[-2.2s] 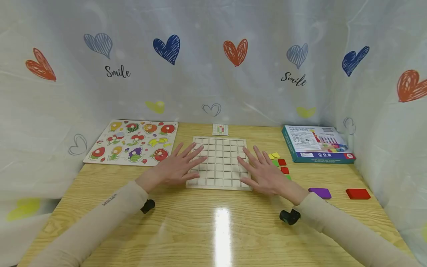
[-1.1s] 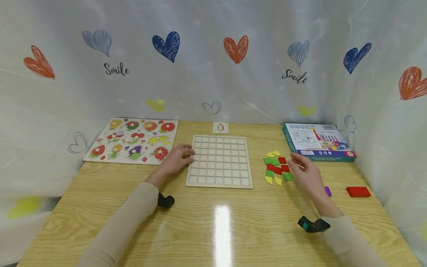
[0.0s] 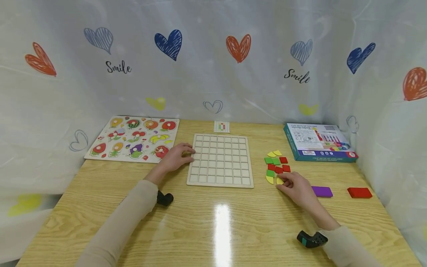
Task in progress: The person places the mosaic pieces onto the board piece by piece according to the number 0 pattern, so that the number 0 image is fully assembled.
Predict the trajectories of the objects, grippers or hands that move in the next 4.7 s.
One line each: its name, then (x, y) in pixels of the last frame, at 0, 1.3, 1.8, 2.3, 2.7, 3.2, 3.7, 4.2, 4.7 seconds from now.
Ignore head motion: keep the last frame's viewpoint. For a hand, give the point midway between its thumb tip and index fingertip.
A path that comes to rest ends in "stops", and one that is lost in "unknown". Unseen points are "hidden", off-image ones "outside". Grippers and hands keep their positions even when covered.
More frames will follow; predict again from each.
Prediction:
yellow quarter-circle mosaic piece: (280, 181) (275, 170) (246, 155) (220, 146) (213, 144) stops
right hand: (277, 182) (274, 172) (245, 156) (219, 146) (212, 143) (211, 144) (211, 144) (212, 143) (222, 144)

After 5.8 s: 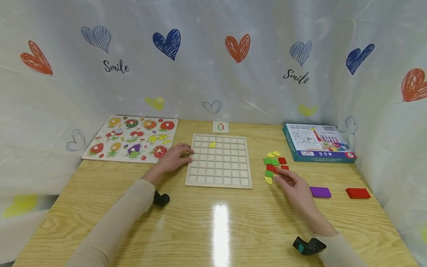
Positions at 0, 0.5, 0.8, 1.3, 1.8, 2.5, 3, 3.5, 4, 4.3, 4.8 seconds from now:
yellow quarter-circle mosaic piece: (268, 180) (268, 180) (268, 180) (268, 180) (267, 182) (267, 185) (267, 187) (267, 185) (252, 163) (236, 151) (227, 144)
right hand: (275, 173) (282, 174) (284, 175) (274, 178) (267, 183) (265, 186) (265, 187) (265, 187) (247, 164) (231, 153) (223, 146)

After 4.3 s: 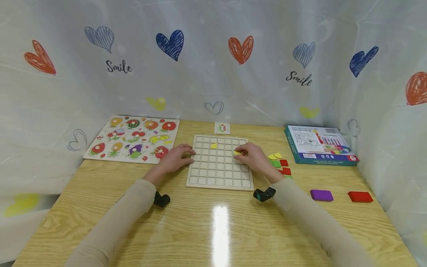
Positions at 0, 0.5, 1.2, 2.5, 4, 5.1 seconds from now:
yellow quarter-circle mosaic piece: (238, 153) (228, 145) stops
right hand: (233, 154) (225, 147) (226, 146) (226, 147) (283, 172) (278, 177)

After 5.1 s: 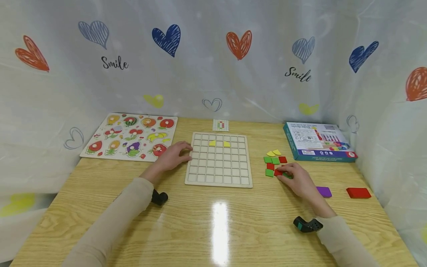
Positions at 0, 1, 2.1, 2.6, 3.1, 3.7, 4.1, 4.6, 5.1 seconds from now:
red square mosaic piece: (278, 172) (280, 168) (249, 148) (229, 144) (221, 142) stops
right hand: (277, 174) (278, 169) (248, 148) (228, 144) (219, 142) (218, 143) (218, 143) (230, 141) (263, 157)

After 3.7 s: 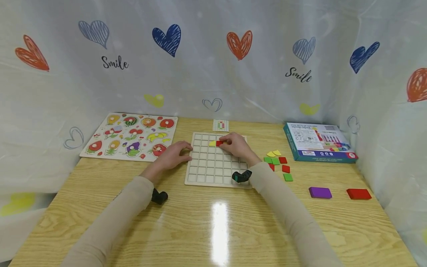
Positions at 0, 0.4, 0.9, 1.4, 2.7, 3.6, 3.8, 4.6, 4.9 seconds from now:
right hand: (218, 143) (218, 143) (230, 141) (263, 158) (285, 167) (283, 170) stops

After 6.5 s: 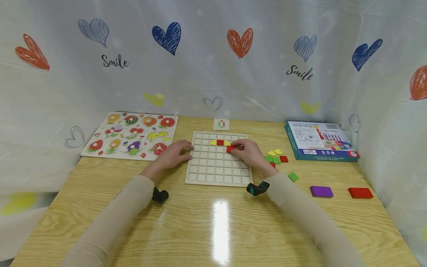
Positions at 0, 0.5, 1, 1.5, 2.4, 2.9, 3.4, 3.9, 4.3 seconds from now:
right hand: (230, 148) (227, 149) (226, 149) (226, 149) (262, 154) (275, 162) (275, 165) (271, 167) (271, 167)

